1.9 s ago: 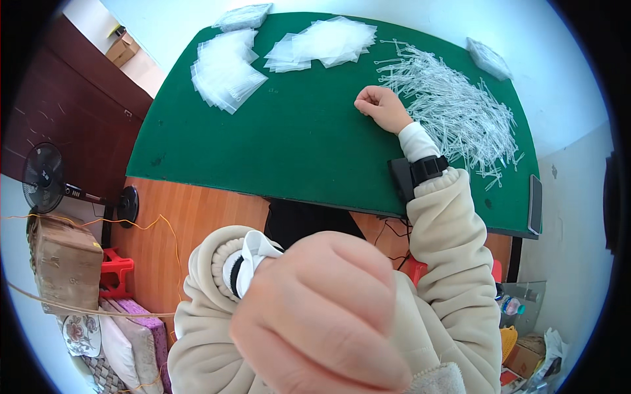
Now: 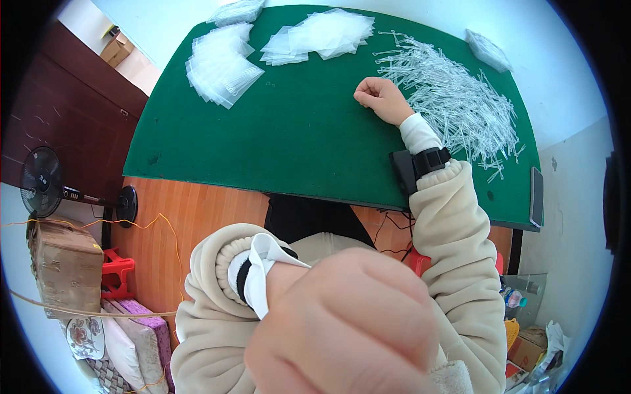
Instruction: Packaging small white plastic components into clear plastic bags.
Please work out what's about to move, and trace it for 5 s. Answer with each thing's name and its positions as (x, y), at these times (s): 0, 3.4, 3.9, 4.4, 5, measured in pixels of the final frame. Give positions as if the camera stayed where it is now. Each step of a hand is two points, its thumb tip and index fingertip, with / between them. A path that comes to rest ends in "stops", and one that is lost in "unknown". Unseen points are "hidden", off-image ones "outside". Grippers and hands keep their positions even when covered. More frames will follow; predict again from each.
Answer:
left hand: outside (427, 380)/(374, 381) (439, 387)/(456, 370) (423, 383)/(421, 386) outside/(476, 392)

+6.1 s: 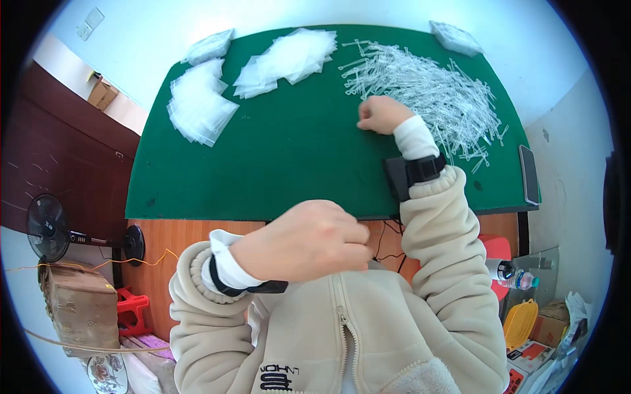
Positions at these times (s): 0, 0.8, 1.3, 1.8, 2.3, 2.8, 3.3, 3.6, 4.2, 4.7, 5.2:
pile of white plastic components: (429, 97) (429, 97) (429, 97) (426, 98) (415, 85) (431, 95) (425, 86) (416, 90) (428, 86) stops
left hand: (351, 263)/(364, 250) outside (350, 148)/(335, 150) (319, 103)/(317, 118) (316, 107)/(318, 114) (313, 117)/(324, 117) (311, 115)/(322, 112) (309, 117)/(321, 115) (315, 114)/(323, 115) stops
right hand: (362, 125)/(366, 123) (379, 104)/(376, 96) (358, 117)/(354, 111) (417, 173)/(409, 155) (439, 100)/(425, 89) (482, 177)/(472, 169) (428, 114)/(408, 99) (423, 87)/(414, 72) (346, 90)/(359, 71) unknown

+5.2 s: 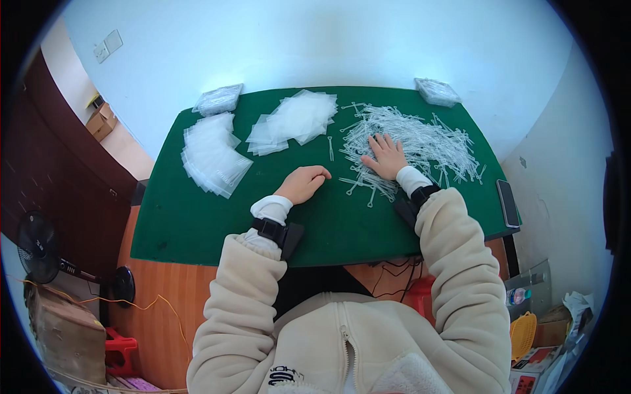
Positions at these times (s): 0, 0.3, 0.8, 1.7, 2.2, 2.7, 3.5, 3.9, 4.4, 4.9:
small bunch of white plastic components: (330, 148) (330, 148) (320, 161) (328, 163) (322, 159) (307, 153) (323, 159) (331, 166) (317, 157) (305, 155)
left hand: (322, 176)/(328, 176) (317, 167)/(323, 168) (314, 161)/(316, 162) (324, 167)/(323, 155) (319, 165)/(324, 165) (306, 157)/(311, 161) (321, 161)/(331, 166) (333, 168)/(342, 176) (323, 158)/(330, 164) (312, 153)/(319, 160)
right hand: (363, 159)/(372, 137) (345, 162)/(351, 137) (331, 177)/(327, 164) (336, 166)/(333, 162) (351, 181)/(349, 175) (357, 154)/(357, 152) (340, 160)/(338, 151) (342, 159)/(341, 155) (363, 163)/(370, 152) (361, 158)/(365, 156)

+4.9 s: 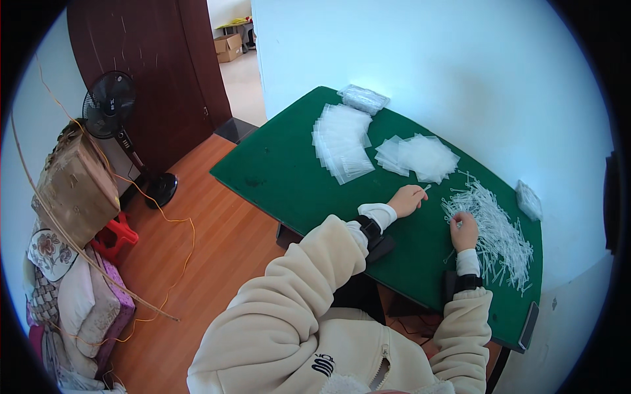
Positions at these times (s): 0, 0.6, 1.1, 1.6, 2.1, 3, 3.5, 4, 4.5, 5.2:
small bunch of white plastic components: (425, 190) (434, 212) (436, 211) (432, 203) (423, 189) (432, 209) (433, 213) (434, 215) (422, 186) (431, 203)
left hand: (423, 192)/(423, 200) (432, 212)/(431, 220) (431, 214)/(433, 222) (428, 206)/(430, 214) (421, 193)/(424, 201) (429, 211)/(430, 221) (432, 215)/(431, 226) (432, 217)/(432, 226) (423, 190)/(426, 199) (428, 206)/(429, 215)
right hand: (453, 219)/(457, 219) (438, 219)/(438, 216) (442, 212)/(446, 205) (454, 210)/(455, 204) (450, 222)/(449, 222) (443, 213)/(446, 199) (440, 213)/(440, 206) (436, 218)/(437, 209) (444, 231)/(447, 230) (437, 219)/(437, 215)

